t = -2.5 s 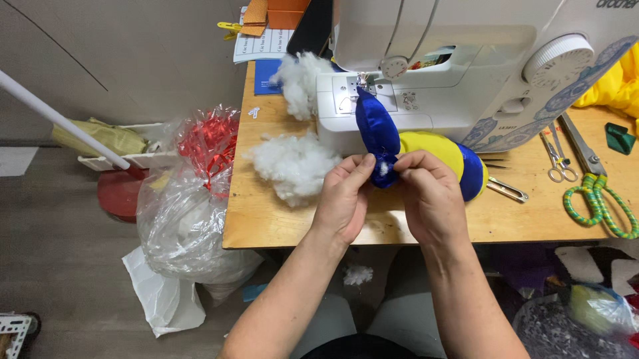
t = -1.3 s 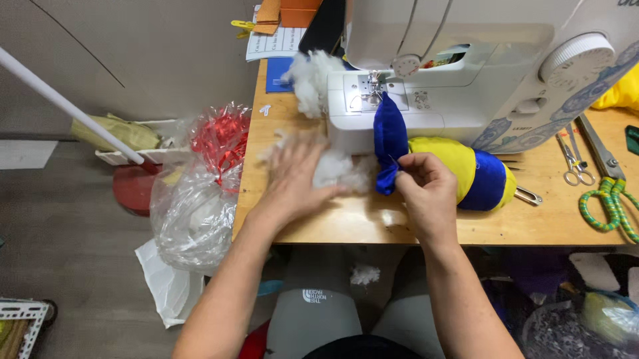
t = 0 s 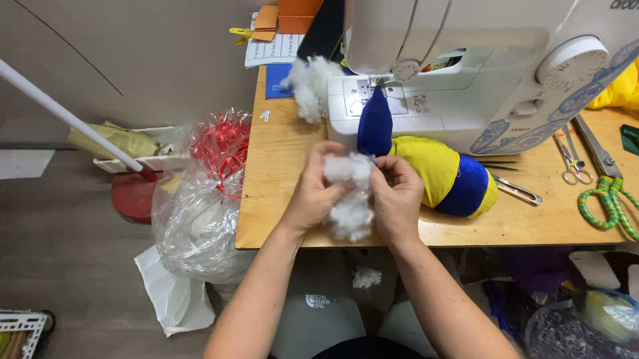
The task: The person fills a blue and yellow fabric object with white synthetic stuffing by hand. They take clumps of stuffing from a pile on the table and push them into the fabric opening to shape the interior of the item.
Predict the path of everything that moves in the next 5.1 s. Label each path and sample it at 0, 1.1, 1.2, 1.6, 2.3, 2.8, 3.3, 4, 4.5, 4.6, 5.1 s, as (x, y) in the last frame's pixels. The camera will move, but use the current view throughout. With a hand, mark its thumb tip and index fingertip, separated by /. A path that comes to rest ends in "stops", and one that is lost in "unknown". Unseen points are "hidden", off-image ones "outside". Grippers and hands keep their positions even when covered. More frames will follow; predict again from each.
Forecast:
left hand: (358, 183)/(339, 147) (362, 179)/(366, 163) (368, 176)/(363, 151) (355, 172)/(361, 160) (370, 163)/(368, 154) (365, 154)/(339, 150) (357, 175)/(357, 149) (355, 155)/(358, 145) (367, 158)/(365, 148) (367, 160)/(363, 150) (346, 149)/(351, 142)
right hand: (367, 165)/(370, 165) (378, 162)/(377, 163) (371, 164)/(371, 165) (371, 168)/(372, 170) (379, 161)/(379, 161) (374, 161)/(374, 164) (374, 163)/(372, 165) stops

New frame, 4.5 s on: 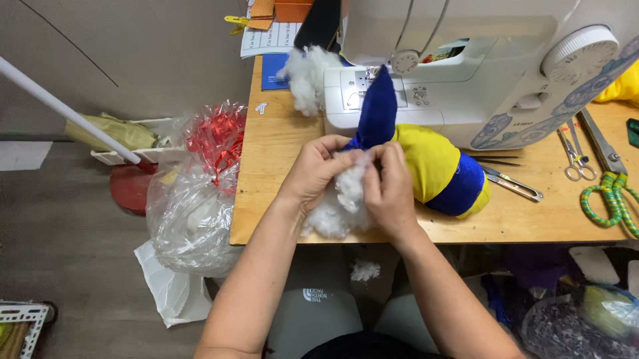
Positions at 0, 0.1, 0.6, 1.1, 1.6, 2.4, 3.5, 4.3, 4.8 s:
blue and yellow fabric toy: (416, 156) (416, 155) (407, 151) (420, 149) (414, 148) (398, 146) (407, 148) (409, 150) (414, 152)
clump of white stuffing: (342, 199) (342, 200) (342, 194) (353, 204) (348, 206) (343, 220) (346, 217) (344, 222) (340, 213)
left hand: (362, 154)/(360, 143) (361, 156)/(358, 145) (341, 144)/(345, 137) (357, 169)/(368, 147) (355, 163)/(352, 152) (347, 165)/(346, 143) (348, 158)/(350, 148) (345, 156)/(345, 146) (364, 172)/(356, 152)
right hand: (370, 162)/(370, 161) (369, 160)/(371, 160) (367, 163)/(365, 161) (371, 154)/(375, 149) (367, 161)/(371, 158) (348, 176)/(354, 166) (363, 164)/(366, 147) (362, 180)/(365, 149) (366, 154)/(377, 157)

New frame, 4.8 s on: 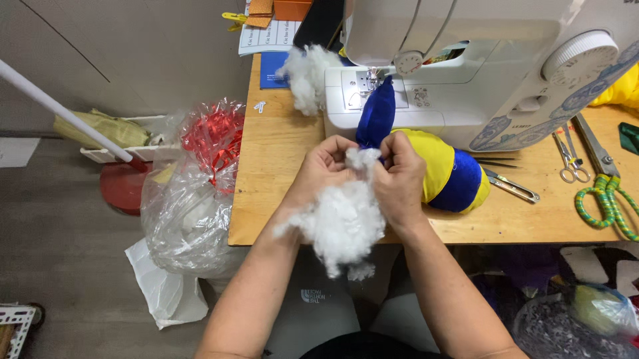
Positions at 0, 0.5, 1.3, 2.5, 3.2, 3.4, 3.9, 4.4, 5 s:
blue and yellow fabric toy: (419, 154) (413, 154) (433, 156) (425, 156) (442, 161) (440, 160) (439, 162) (444, 163) (437, 164)
clump of white stuffing: (344, 213) (361, 206) (402, 207) (372, 185) (401, 191) (379, 187) (375, 182) (404, 188) (378, 191)
left hand: (369, 173)/(361, 152) (354, 165)/(356, 151) (372, 214)/(379, 142) (371, 158)/(360, 155) (389, 180)/(381, 165) (383, 177)/(374, 165) (384, 166)/(372, 153) (396, 193)/(395, 183) (384, 170)/(368, 163)
right hand: (370, 155)/(382, 157) (373, 179)/(365, 167) (403, 149)/(415, 146) (379, 176)/(385, 153) (386, 175)/(397, 162) (397, 178)/(398, 168) (393, 190)/(385, 170) (393, 173)/(407, 160) (400, 175)/(391, 174)

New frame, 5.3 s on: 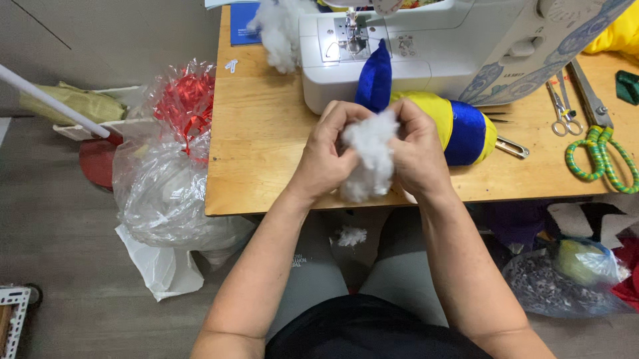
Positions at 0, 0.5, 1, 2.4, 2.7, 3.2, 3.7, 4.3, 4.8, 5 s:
blue and yellow fabric toy: (419, 115) (415, 114) (418, 113) (425, 111) (420, 113) (409, 118) (422, 108) (411, 122) (397, 116) (404, 112)
clump of white stuffing: (369, 154) (358, 160) (367, 159) (370, 153) (360, 162) (340, 154) (355, 162) (347, 180) (345, 189) (353, 180)
left hand: (366, 145)/(371, 118) (351, 139)/(344, 115) (345, 126)/(358, 115) (380, 190)/(369, 120) (353, 143)/(359, 143) (358, 121)/(334, 112) (365, 123)/(353, 105) (358, 131)/(348, 113) (361, 126)/(360, 119) (364, 142)/(366, 111)
right hand: (367, 131)/(381, 125) (369, 141)/(366, 127) (374, 133)/(382, 115) (389, 121)/(392, 123) (372, 133)/(373, 136) (347, 147)/(355, 152) (375, 131)/(376, 134) (354, 147)/(362, 154) (347, 153)/(357, 161) (369, 140)/(372, 145)

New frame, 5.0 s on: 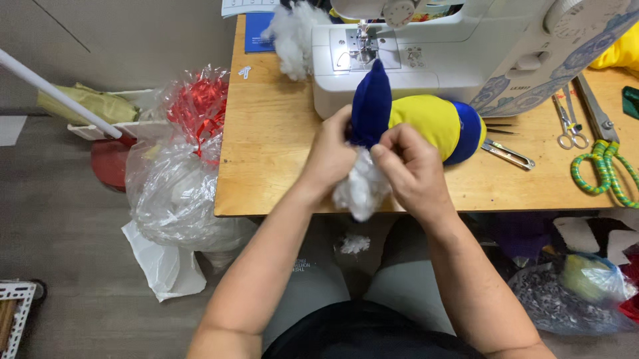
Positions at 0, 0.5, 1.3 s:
left hand: (373, 148)/(376, 119) (362, 155)/(348, 124) (361, 146)/(355, 128)
right hand: (378, 146)/(381, 151) (372, 145)/(372, 153) (363, 158)/(366, 166)

